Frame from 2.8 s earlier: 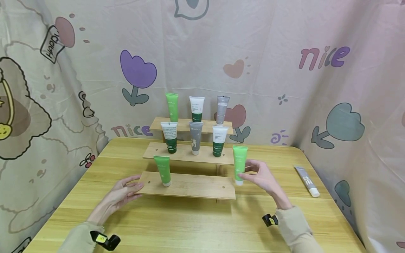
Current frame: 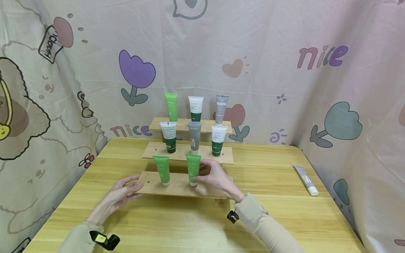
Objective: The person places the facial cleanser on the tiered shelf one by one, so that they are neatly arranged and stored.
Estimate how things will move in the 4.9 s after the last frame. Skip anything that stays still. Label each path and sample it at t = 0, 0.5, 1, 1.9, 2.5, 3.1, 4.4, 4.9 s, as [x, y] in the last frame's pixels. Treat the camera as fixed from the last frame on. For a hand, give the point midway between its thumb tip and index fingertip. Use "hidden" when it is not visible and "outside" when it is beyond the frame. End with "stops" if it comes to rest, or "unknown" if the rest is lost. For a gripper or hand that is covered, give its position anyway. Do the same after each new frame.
right hand: [188, 176] [187, 177] [186, 178] [186, 178] [201, 172] [241, 161] [288, 168] [296, 172]

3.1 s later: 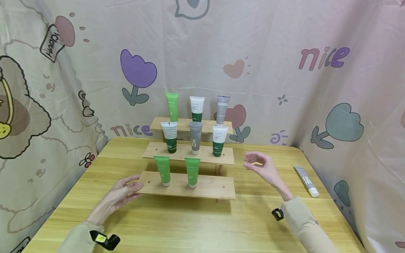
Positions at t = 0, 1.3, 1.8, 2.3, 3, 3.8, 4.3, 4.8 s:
gray cleanser tube: [306, 181] [306, 181] [306, 181] [306, 181] [296, 180] [288, 180] [286, 178] [279, 169]
right hand: [242, 161] [289, 169] [297, 173] [302, 176] [297, 179] [290, 181] [287, 181] [279, 173]

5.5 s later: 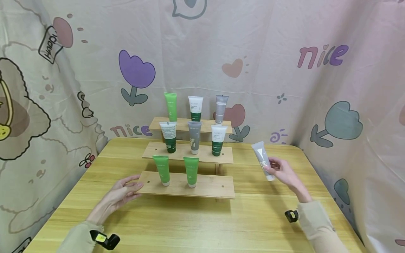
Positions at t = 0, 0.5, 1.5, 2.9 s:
gray cleanser tube: [264, 160] [254, 160] [234, 163] [219, 171]
right hand: [262, 166] [251, 165] [229, 170] [213, 176]

